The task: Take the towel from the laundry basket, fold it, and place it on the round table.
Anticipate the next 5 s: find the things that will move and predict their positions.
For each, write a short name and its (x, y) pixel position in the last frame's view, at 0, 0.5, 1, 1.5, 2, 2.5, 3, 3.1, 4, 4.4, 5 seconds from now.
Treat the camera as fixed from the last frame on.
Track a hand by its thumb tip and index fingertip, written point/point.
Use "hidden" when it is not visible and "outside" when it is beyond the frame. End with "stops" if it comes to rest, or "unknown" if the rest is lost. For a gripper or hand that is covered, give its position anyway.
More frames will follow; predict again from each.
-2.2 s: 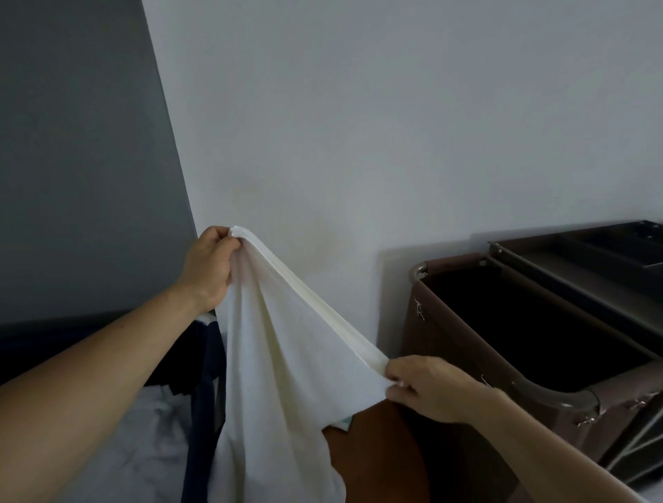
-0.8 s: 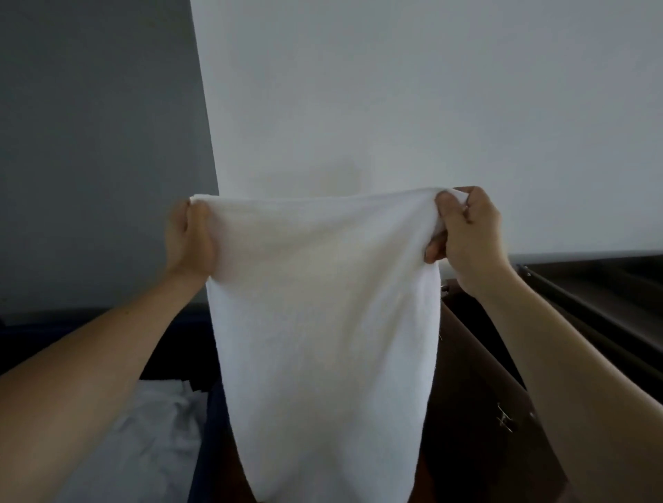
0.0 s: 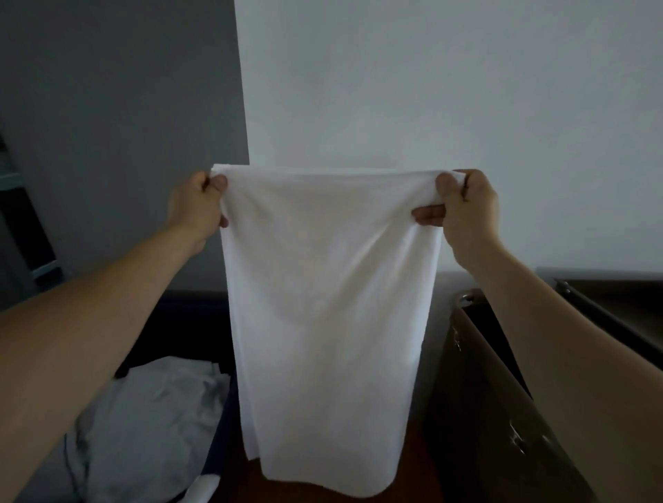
white towel: (329, 322) (315, 340) outside outside outside outside outside outside (338, 486) (336, 499) outside
left hand: (219, 171)/(224, 185) (176, 234)/(185, 246) outside (224, 472)/(225, 483) (272, 454)/(265, 458) (272, 476)/(250, 471) outside outside (286, 464)/(281, 450) (284, 483)/(265, 478) outside
right hand: (446, 178)/(444, 183) (451, 235)/(451, 238) outside (415, 501)/outside (380, 472)/(391, 479) (379, 491)/(405, 492) outside outside (385, 461)/(392, 440) (381, 479)/(407, 487) outside

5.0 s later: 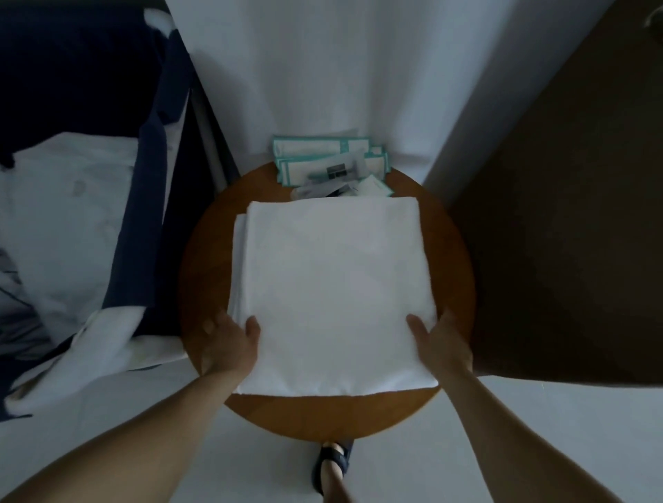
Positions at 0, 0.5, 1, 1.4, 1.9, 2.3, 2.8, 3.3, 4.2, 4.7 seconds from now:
white towel: hidden hidden (126, 224) (126, 224) (126, 224) (125, 225) outside outside outside (348, 206)
left hand: (253, 316)/(223, 311) (307, 337)/(290, 298) (266, 205)/(246, 169) outside outside (20, 243)/(11, 224) outside outside unknown
right hand: (411, 313)/(439, 309) (364, 340)/(380, 301) (311, 221)/(327, 182) (27, 132)/(54, 77) (67, 260)/(93, 204) (137, 254)/(142, 240) outside unknown

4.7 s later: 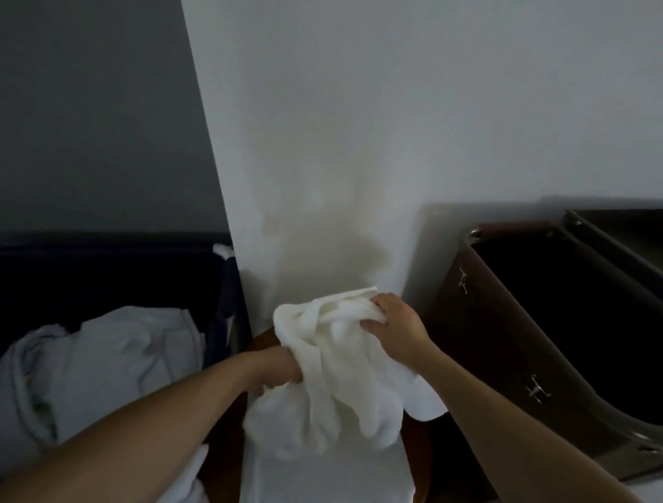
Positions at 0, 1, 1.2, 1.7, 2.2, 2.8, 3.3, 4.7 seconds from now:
white towel: (337, 373) (322, 383) (329, 391) (320, 386) (316, 382) (313, 369) (329, 332) (330, 355)
left hand: (311, 378)/(309, 367) (290, 276)/(286, 277) (301, 267)/(301, 270) (299, 238)/(293, 258) (297, 212)/(303, 235) (303, 207)/(307, 224) (264, 120)/(270, 147) (370, 271)/(374, 216)
right hand: (362, 318)/(368, 305) (358, 364)/(362, 340) (382, 343)/(377, 326) (371, 353)/(383, 332) (303, 325)/(305, 343) (320, 302)/(322, 303) (369, 280)/(384, 298) (376, 235)/(389, 258)

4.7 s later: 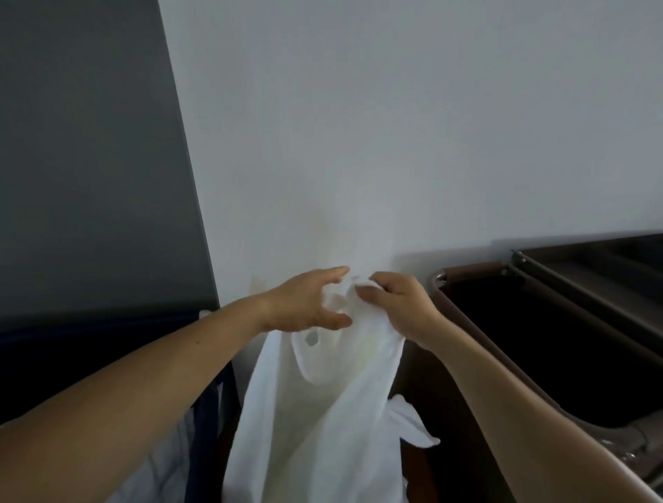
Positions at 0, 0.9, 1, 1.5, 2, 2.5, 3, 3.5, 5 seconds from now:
white towel: (326, 404) (348, 421) (352, 420) (345, 377) (365, 398) (361, 406) (338, 375) (342, 406) (327, 429)
left hand: (354, 320)/(352, 273) (356, 353)/(372, 299) (365, 348)/(383, 317) (339, 233)/(335, 244) (373, 290)/(359, 302) (362, 333)/(359, 309) (340, 254)/(343, 262) (333, 316)/(313, 324) (320, 326)/(336, 331)
right hand: (356, 289)/(369, 306) (347, 316)/(350, 329) (348, 333)/(356, 335) (395, 309)/(395, 311) (386, 304)/(393, 301) (406, 334)/(407, 343) (416, 324)/(417, 327) (406, 331)/(397, 309) (326, 320)/(350, 349)

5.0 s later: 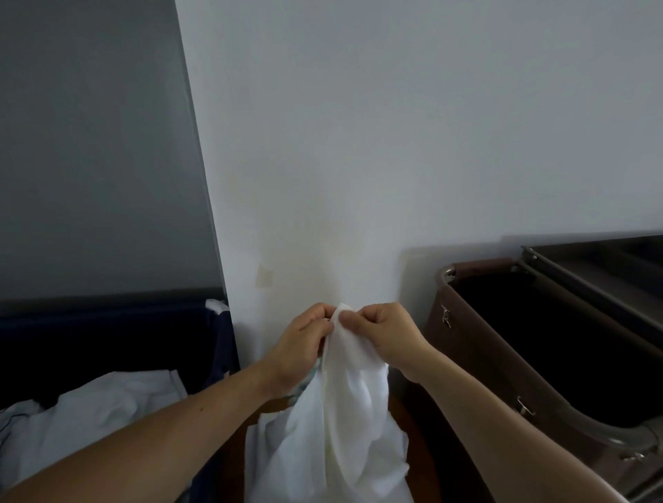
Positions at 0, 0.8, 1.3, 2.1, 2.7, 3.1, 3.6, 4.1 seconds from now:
white towel: (337, 420) (337, 402) (360, 336) (348, 308) (329, 329) (325, 338) (333, 344) (347, 384)
left hand: (331, 318)/(347, 322) (342, 281)/(352, 284) (365, 157)/(352, 179) (295, 94)/(286, 131) (317, 150)/(318, 171) (292, 148)/(287, 170) (250, 169)/(236, 198) (362, 281)/(367, 272)
right hand: (337, 312)/(361, 342) (352, 286)/(353, 284) (368, 171)/(389, 184) (371, 266)/(364, 245) (360, 309)/(373, 286) (383, 319)/(387, 333) (409, 294)/(409, 288) (370, 275)/(369, 275)

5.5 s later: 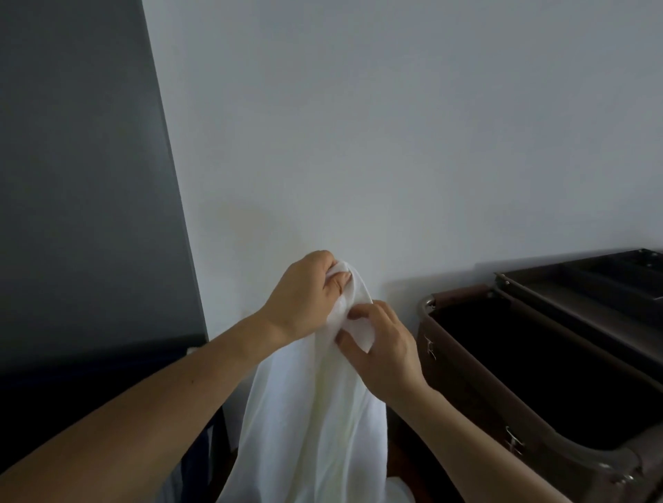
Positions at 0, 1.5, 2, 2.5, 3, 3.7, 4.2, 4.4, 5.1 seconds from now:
white towel: (321, 410) (353, 434) (326, 413) (320, 414) (336, 403) (340, 447) (340, 456) (338, 452) (308, 369)
left hand: (344, 268)/(324, 286) (363, 351)/(362, 345) (316, 281)/(300, 297) (296, 278)/(282, 295) (293, 296)/(276, 309) (342, 334)/(336, 362) (357, 343)/(349, 357) (347, 330)/(340, 352) (270, 190)/(263, 212)
right hand: (335, 332)/(346, 315) (358, 333)/(356, 333) (388, 375)/(386, 361) (402, 373)/(407, 374) (435, 304)/(448, 285) (343, 339)/(350, 353) (368, 360)/(343, 361) (363, 347)/(340, 347) (360, 360)/(367, 359)

